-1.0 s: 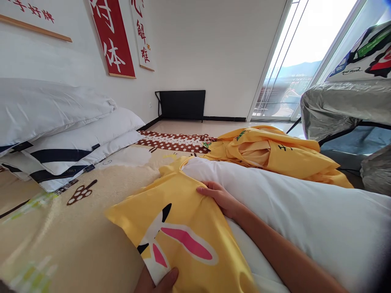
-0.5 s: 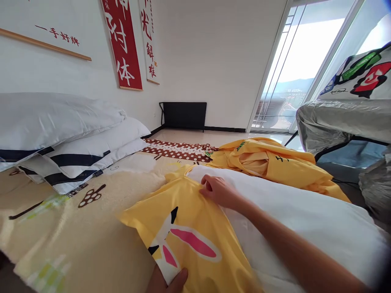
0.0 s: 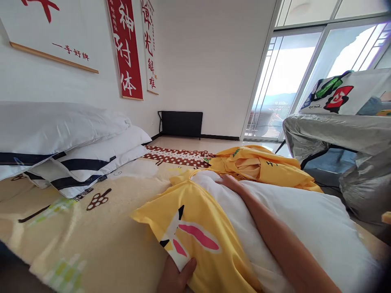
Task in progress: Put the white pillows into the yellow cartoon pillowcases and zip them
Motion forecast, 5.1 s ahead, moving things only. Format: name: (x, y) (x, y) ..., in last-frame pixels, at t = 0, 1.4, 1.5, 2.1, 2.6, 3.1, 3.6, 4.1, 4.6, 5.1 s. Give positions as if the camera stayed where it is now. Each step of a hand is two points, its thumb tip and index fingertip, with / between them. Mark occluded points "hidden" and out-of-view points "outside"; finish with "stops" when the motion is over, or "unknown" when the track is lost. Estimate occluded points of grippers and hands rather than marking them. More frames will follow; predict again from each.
yellow rabbit pillowcase: (189, 228) (178, 209) (175, 205) (193, 183) (192, 183) (190, 183) (193, 183) (174, 182) (172, 186) (171, 189)
plain white pillow: hidden (319, 242) (319, 242) (321, 239) (323, 237) (305, 238) (284, 222) (239, 199) (237, 204) (245, 203)
left hand: (192, 257)/(186, 243) (192, 163)/(195, 161) (200, 164)/(202, 165) (230, 198)/(233, 196) (208, 194)/(212, 194) (218, 222)/(217, 219) (184, 167)/(183, 161) (158, 160)/(154, 177) (167, 170)/(157, 180) (164, 170)/(161, 172)

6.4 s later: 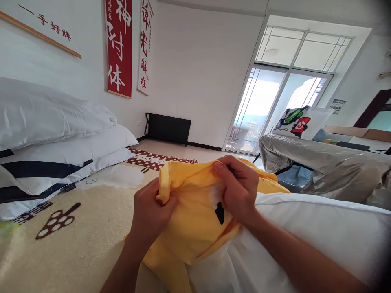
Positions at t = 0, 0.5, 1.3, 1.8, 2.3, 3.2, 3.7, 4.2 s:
yellow rabbit pillowcase: (186, 220) (179, 214) (179, 219) (178, 224) (175, 231) (175, 224) (175, 228) (175, 224)
plain white pillow: (293, 236) (287, 231) (290, 233) (288, 232) (294, 234) stops
left hand: (168, 195)/(159, 204) (165, 182)/(165, 182) (162, 192)/(159, 187) (171, 189)/(164, 175) (169, 185)/(163, 189) (162, 186)/(155, 194) (171, 189)/(170, 183) (163, 189)/(159, 191)
right hand: (215, 163)/(214, 175) (192, 174)/(191, 176) (194, 171)/(193, 179) (186, 180)/(195, 189) (172, 193)/(181, 206) (175, 181)/(192, 194) (177, 183)/(188, 195) (176, 178)/(192, 191)

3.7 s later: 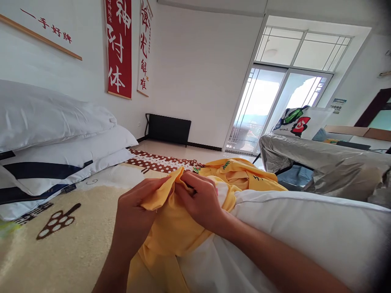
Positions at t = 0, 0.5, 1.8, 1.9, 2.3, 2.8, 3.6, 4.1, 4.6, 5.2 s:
yellow rabbit pillowcase: (174, 228) (174, 224) (169, 229) (169, 228) (169, 224) (171, 220) (168, 218) (167, 218) (169, 224) (171, 221)
plain white pillow: (293, 236) (291, 235) (281, 239) (281, 238) (279, 234) (282, 235) (275, 233) (276, 233) stops
left hand: (170, 189)/(169, 184) (162, 190)/(158, 191) (153, 191)/(150, 192) (154, 193)/(148, 199) (148, 186)/(143, 190) (151, 183)/(145, 194) (134, 178)/(132, 177) (145, 178)/(141, 179) (149, 182)/(142, 197) (150, 188)/(148, 187)
right hand: (176, 183)/(187, 196) (175, 179)/(191, 192) (168, 179)/(161, 188) (168, 179)/(162, 187) (160, 176)/(163, 184) (169, 172)/(164, 178) (159, 178)/(161, 179) (158, 178)/(160, 180) (152, 193)/(155, 195) (163, 180)/(158, 182)

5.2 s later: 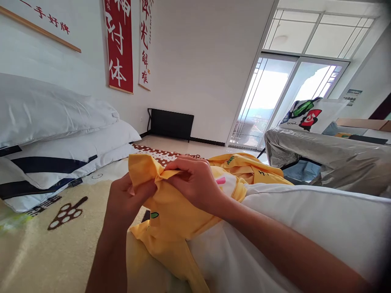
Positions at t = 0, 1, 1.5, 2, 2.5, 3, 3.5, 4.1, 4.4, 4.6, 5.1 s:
yellow rabbit pillowcase: (177, 216) (174, 216) (172, 213) (177, 215) (175, 211) (174, 221) (176, 219) (176, 218) (174, 217) (173, 215) (172, 228)
plain white pillow: (293, 228) (309, 234) (296, 232) (303, 235) (304, 232) (293, 228) (297, 229) (297, 229) (295, 231) (296, 230) (302, 233)
left hand: (155, 182)/(153, 182) (141, 168)/(141, 172) (160, 175)/(155, 177) (160, 173)/(159, 177) (125, 177)/(143, 172) (152, 179)/(152, 179) unknown
right hand: (168, 175)/(163, 177) (162, 171)/(176, 177) (168, 161)/(164, 162) (168, 164)/(165, 165) (161, 162)/(165, 170) (157, 176)/(169, 183) (153, 180)/(171, 185) (155, 179)/(171, 184) (160, 172)/(185, 178) (167, 169)/(191, 179) (156, 181)/(171, 188)

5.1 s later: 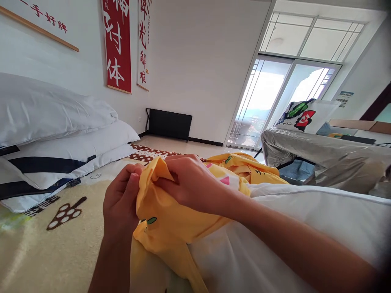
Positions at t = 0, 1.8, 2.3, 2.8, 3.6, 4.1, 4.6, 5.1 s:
yellow rabbit pillowcase: (174, 224) (175, 191) (157, 210) (154, 240) (169, 247) (170, 230) (179, 231) (202, 250)
plain white pillow: (293, 224) (381, 283) (274, 244) (266, 239) (289, 244) (266, 225) (264, 219) (278, 234)
right hand: (158, 179)/(172, 186) (239, 188)/(229, 170) (250, 175)/(247, 174) (247, 176)/(241, 175) (235, 181)/(229, 183) (228, 236)/(218, 212) (243, 239)/(227, 230) (246, 266)/(234, 261)

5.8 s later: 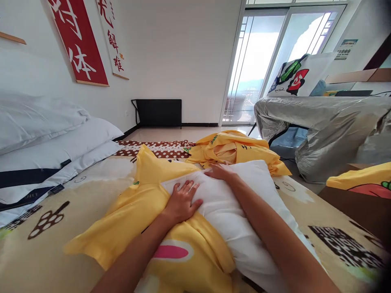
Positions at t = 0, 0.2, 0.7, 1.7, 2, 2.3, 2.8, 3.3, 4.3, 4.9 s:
yellow rabbit pillowcase: (153, 228) (153, 224) (139, 218) (136, 221) (109, 128) (121, 193) (137, 202) (143, 231) (139, 184) (86, 165)
plain white pillow: (235, 216) (235, 216) (249, 238) (262, 241) (311, 178) (250, 188) (251, 223) (266, 250) (232, 228) (263, 187)
left hand: (202, 200)/(200, 186) (202, 199)/(201, 185) (195, 195)/(201, 182) (218, 177)/(218, 178) (234, 163)/(241, 153) (197, 202)/(205, 190) (148, 187)/(132, 172) (132, 243)/(128, 251) (124, 159)/(127, 152) (83, 100)/(75, 111)
right hand: (205, 171)/(209, 167) (206, 175)/(211, 171) (214, 203)/(203, 196) (207, 180)/(203, 183) (218, 150)/(215, 150) (202, 188)/(199, 187) (214, 172)/(205, 174) (164, 178)/(178, 186) (215, 218)/(214, 199) (264, 112)/(251, 115)

